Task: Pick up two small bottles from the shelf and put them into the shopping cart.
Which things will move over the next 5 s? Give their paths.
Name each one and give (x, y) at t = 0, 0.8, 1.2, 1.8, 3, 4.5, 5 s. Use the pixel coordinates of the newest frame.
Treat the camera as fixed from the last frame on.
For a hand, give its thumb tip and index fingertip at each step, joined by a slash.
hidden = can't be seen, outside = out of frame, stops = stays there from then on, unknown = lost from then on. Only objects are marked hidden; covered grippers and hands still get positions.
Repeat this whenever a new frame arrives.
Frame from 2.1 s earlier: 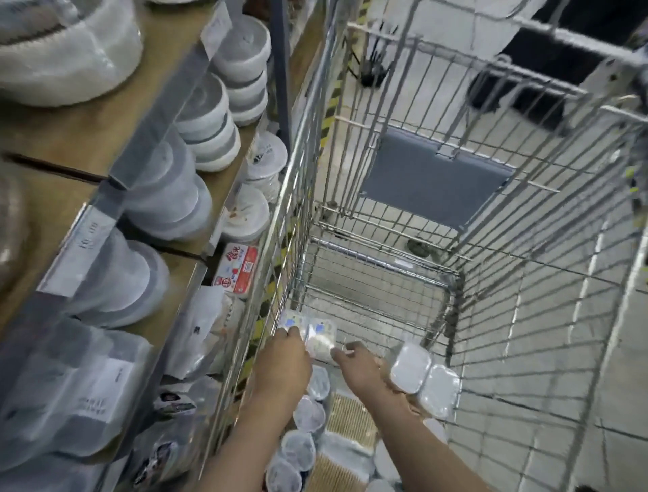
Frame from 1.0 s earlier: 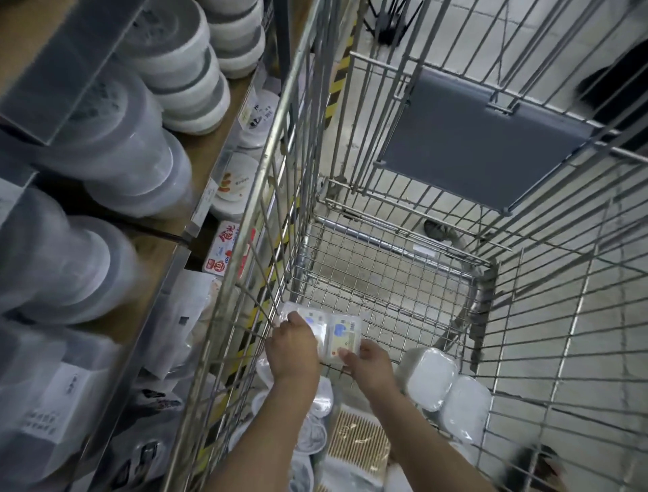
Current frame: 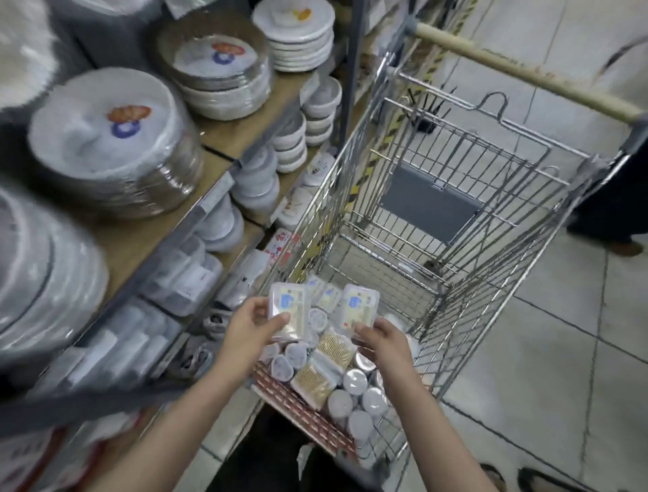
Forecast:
clear flat box with yellow and blue label: (288, 310) outside hidden hidden hidden hidden hidden
clear flat box with yellow and blue label: (357, 309) outside outside hidden hidden hidden hidden
left hand: (284, 317)/(277, 306) outside unknown
right hand: (354, 328)/(356, 323) outside outside unknown

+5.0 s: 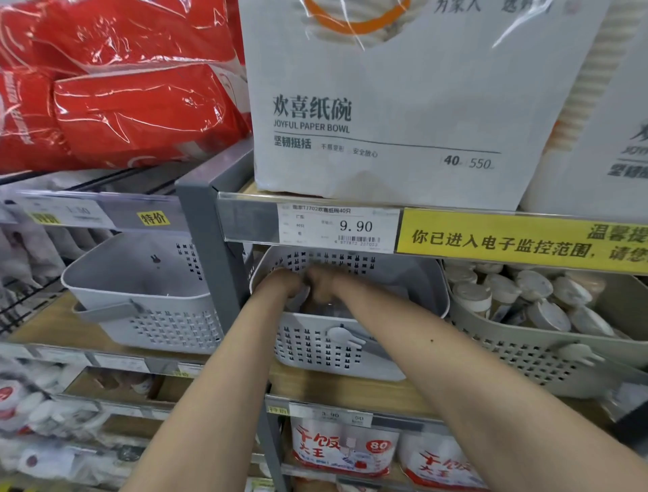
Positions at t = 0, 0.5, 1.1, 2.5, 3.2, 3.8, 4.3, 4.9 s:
right hand: (305, 305)/(307, 296) (301, 309)/(305, 293) (328, 287)/(329, 280) outside outside outside outside outside

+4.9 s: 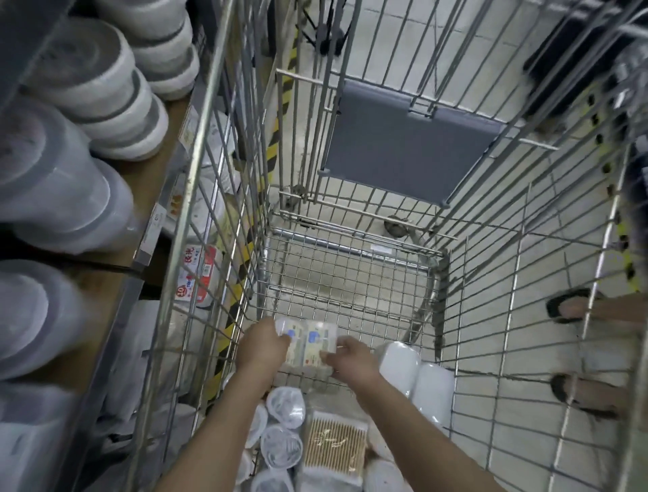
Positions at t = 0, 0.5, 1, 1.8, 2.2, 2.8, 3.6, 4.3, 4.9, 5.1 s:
clear flat box with yellow and blue label: (290, 341) (288, 385) hidden hidden hidden hidden hidden hidden hidden hidden
clear flat box with yellow and blue label: (319, 345) (384, 376) hidden hidden hidden hidden hidden hidden hidden hidden
left hand: (286, 331)/(276, 335) (286, 406)/(277, 397) unknown
right hand: (321, 357)/(324, 348) (403, 412)/(399, 384) unknown

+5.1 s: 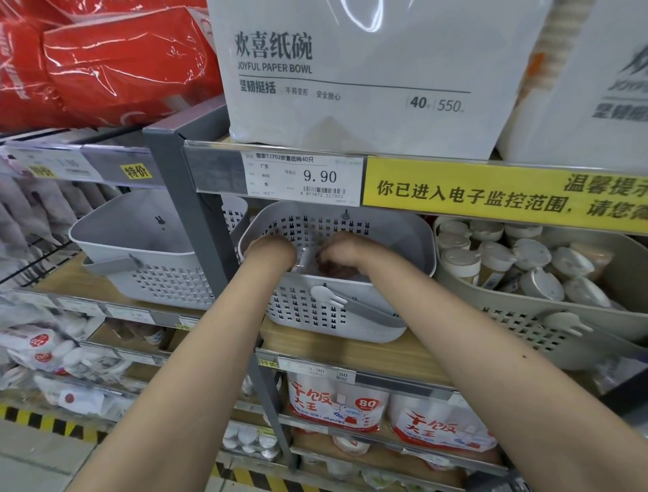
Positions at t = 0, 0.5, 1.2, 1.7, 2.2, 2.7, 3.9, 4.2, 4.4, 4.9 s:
left hand: (277, 260)/(271, 250) (317, 265)/(305, 258) outside outside outside outside outside outside outside outside
right hand: (323, 262)/(315, 261) (372, 256)/(369, 242) outside outside outside outside outside outside outside outside

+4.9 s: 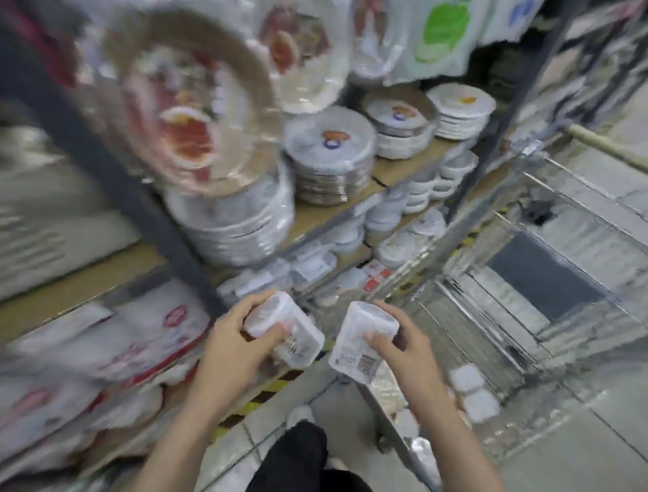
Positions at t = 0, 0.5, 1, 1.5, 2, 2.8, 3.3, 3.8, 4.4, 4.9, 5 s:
small white floss pick bottle: (285, 329) outside outside outside outside outside stops
small white floss pick bottle: (362, 342) outside outside outside outside outside stops
left hand: (292, 326)/(287, 300) outside unknown
right hand: (363, 334)/(367, 308) outside outside outside outside outside (168, 333)/(181, 303) (402, 387)/(404, 375) (396, 358)/(403, 346) (385, 349)/(396, 335) (387, 354)/(397, 338)

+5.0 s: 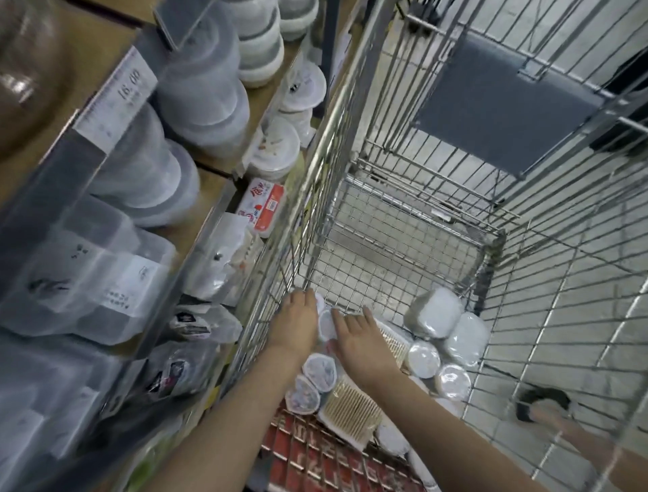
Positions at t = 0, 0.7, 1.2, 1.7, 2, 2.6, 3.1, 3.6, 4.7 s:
small white floss pick bottle: (316, 303) (363, 304) hidden hidden hidden hidden hidden hidden hidden
small white floss pick bottle: (329, 326) (410, 315) hidden hidden hidden hidden hidden hidden hidden
left hand: (307, 323)/(309, 281) (380, 321)/(359, 257) unknown
right hand: (334, 343)/(338, 309) (403, 346)/(412, 297) unknown

